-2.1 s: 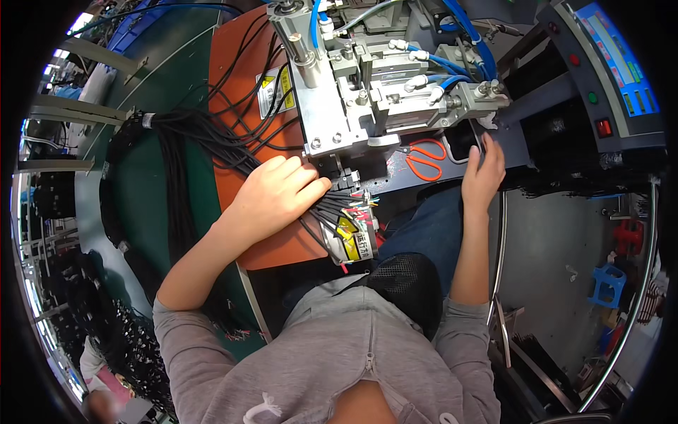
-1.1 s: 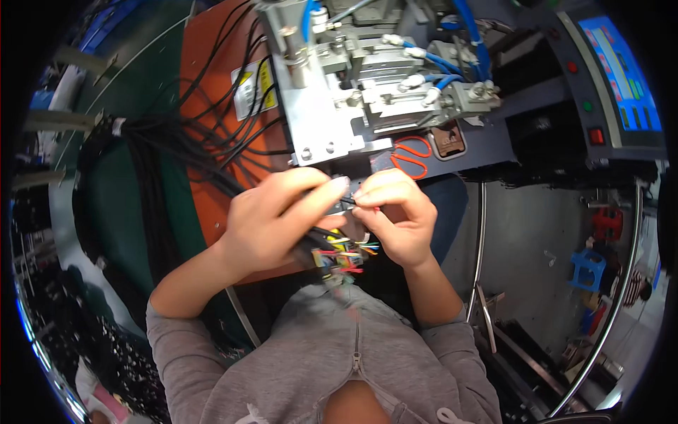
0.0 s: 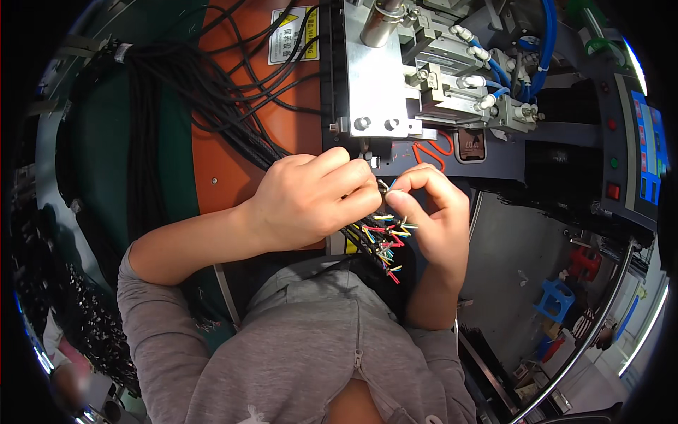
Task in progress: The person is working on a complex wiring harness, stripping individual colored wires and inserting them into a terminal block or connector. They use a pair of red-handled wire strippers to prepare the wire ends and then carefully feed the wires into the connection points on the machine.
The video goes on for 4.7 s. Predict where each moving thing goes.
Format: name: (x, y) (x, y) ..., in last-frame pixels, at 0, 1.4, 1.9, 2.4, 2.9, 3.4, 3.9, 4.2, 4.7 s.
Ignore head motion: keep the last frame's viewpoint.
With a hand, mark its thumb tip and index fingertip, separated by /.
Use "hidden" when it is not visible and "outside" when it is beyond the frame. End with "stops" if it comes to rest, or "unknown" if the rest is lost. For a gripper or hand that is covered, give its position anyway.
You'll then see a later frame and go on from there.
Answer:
left hand: (358, 193)/(367, 183) (348, 177)/(368, 161) (331, 183)/(342, 169) (325, 179)/(325, 174) (345, 199)/(352, 186) (357, 211)/(372, 180) (361, 207)/(354, 195) (352, 202)/(364, 183) (343, 192)/(369, 168)
right hand: (385, 196)/(394, 191) (382, 156)/(380, 159) (386, 161)/(389, 161) (374, 160)/(380, 163) (362, 226)/(370, 215) (389, 195)/(410, 175) (377, 197)/(403, 191) (391, 199)/(400, 195) (385, 169)/(388, 171)

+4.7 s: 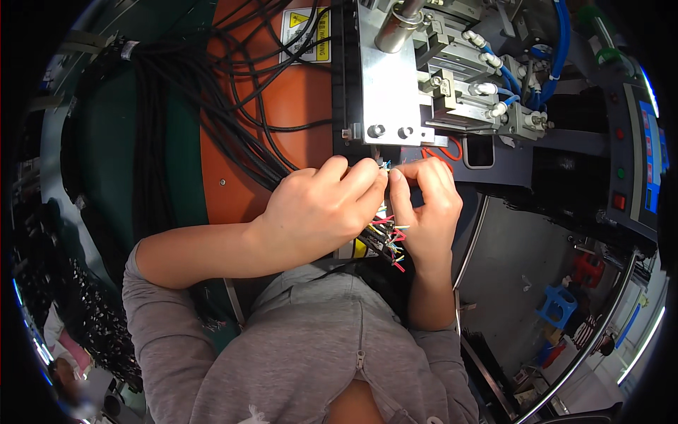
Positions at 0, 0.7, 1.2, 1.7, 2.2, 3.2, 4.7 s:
bundle of black cables with colored wire ends: (228, 119) (224, 113) (224, 112) (223, 100) (225, 99) (225, 113) (223, 105)
left hand: (352, 196)/(379, 173) (354, 183)/(375, 168) (335, 181)/(342, 162) (363, 206)/(391, 178) (368, 199)/(377, 180) (353, 185)/(384, 170) (349, 202)/(365, 180)
right hand: (394, 173)/(397, 176) (389, 164)/(391, 157) (400, 172)/(404, 163) (383, 208)/(404, 196) (383, 189)/(407, 177) (396, 167)/(400, 169) (370, 237)/(370, 217)

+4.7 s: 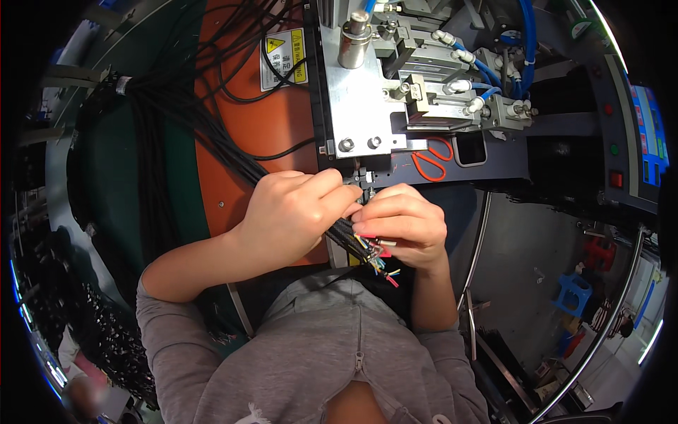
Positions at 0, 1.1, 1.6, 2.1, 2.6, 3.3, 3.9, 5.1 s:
left hand: (339, 213)/(353, 191) (347, 202)/(352, 193) (345, 205)/(360, 187) (347, 208)/(376, 192) (346, 200)/(370, 179) (327, 199)/(334, 183) (358, 203)/(360, 183) (343, 201)/(369, 182)
right hand: (362, 245)/(359, 226) (379, 194)/(393, 190) (378, 192)/(392, 186) (387, 189)/(389, 187) (381, 177)/(383, 179) (379, 183)/(385, 173) (371, 198)/(397, 178) (384, 176)/(387, 174)

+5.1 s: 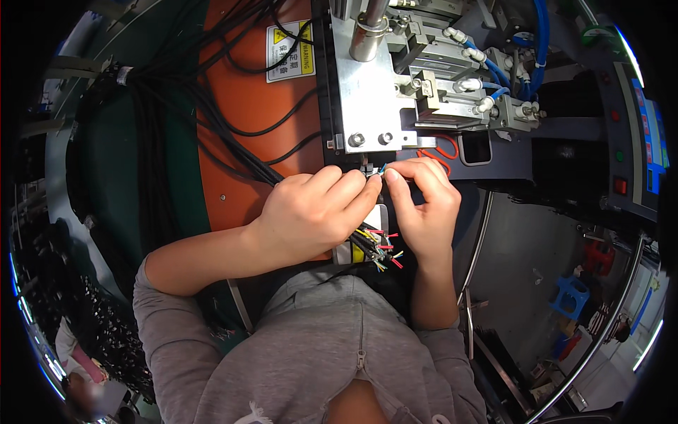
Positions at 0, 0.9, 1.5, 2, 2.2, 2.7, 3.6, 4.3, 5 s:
left hand: (349, 197)/(376, 179) (350, 189)/(363, 175) (372, 212)/(397, 182) (366, 210)/(373, 190) (358, 200)/(364, 188) (351, 202)/(383, 186) (349, 190)/(360, 174) (346, 198)/(358, 169) (360, 196)/(364, 179)
right hand: (390, 173)/(394, 171) (380, 169)/(385, 164) (392, 203)/(406, 194) (381, 199)/(395, 187) (386, 185)/(401, 187) (395, 186)/(400, 177) (381, 168)/(384, 166) (368, 204)/(371, 190) (375, 195)/(384, 182)

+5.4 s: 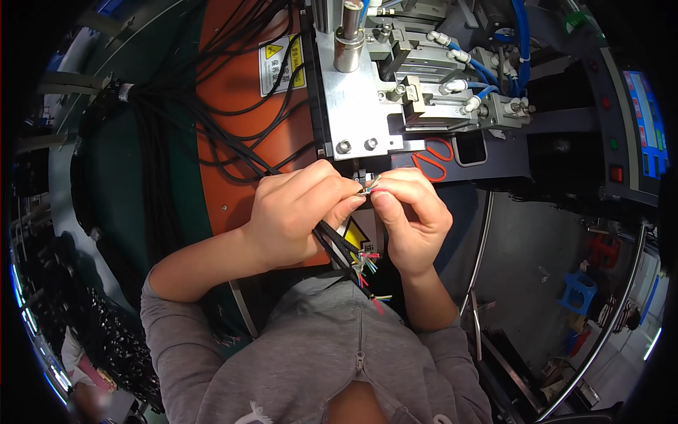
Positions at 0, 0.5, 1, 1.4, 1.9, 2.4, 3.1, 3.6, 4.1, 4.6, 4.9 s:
left hand: (354, 201)/(352, 188) (353, 201)/(353, 191) (349, 211)/(358, 189) (348, 209)/(373, 186) (344, 206)/(364, 183) (348, 199)/(366, 181) (326, 203)/(339, 178) (351, 214)/(369, 192) (356, 213)/(359, 195) (344, 206)/(354, 188) (345, 210)/(367, 186)
right hand: (364, 195)/(371, 183) (365, 200)/(374, 190) (382, 194)/(392, 189) (387, 198)/(390, 194) (380, 182)/(385, 184) (379, 176)/(383, 168) (370, 222)/(374, 206) (369, 218)/(378, 206) (362, 208)/(373, 195) (382, 199)/(391, 194) (391, 188)/(391, 182)

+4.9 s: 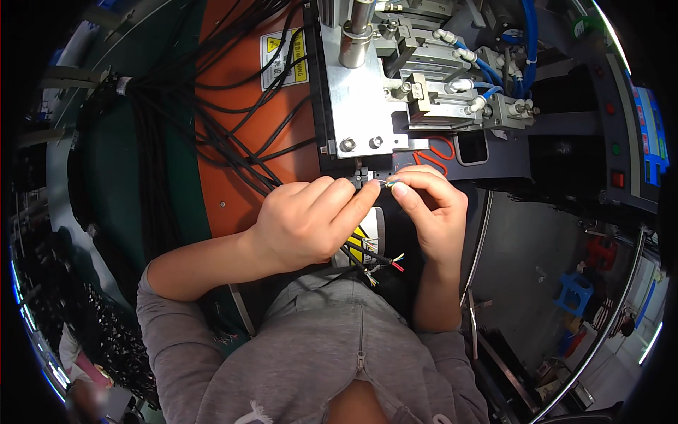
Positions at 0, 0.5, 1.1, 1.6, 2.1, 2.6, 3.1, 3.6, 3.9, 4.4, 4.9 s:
left hand: (346, 208)/(370, 184) (341, 200)/(368, 180) (336, 197)/(347, 181) (361, 210)/(383, 182) (355, 203)/(351, 191) (346, 204)/(366, 182) (345, 200)/(369, 181) (347, 195)/(364, 178) (332, 199)/(343, 183) (361, 211)/(380, 184) (356, 212)/(354, 201)
right hand: (393, 187)/(393, 180) (382, 178)/(386, 182) (377, 170)/(382, 173) (382, 212)/(399, 202) (367, 191)/(379, 181) (385, 204)/(389, 201) (381, 180)/(386, 182) (380, 173)/(383, 178) (377, 169)/(380, 174) (385, 226)/(396, 219) (365, 203)/(380, 188)

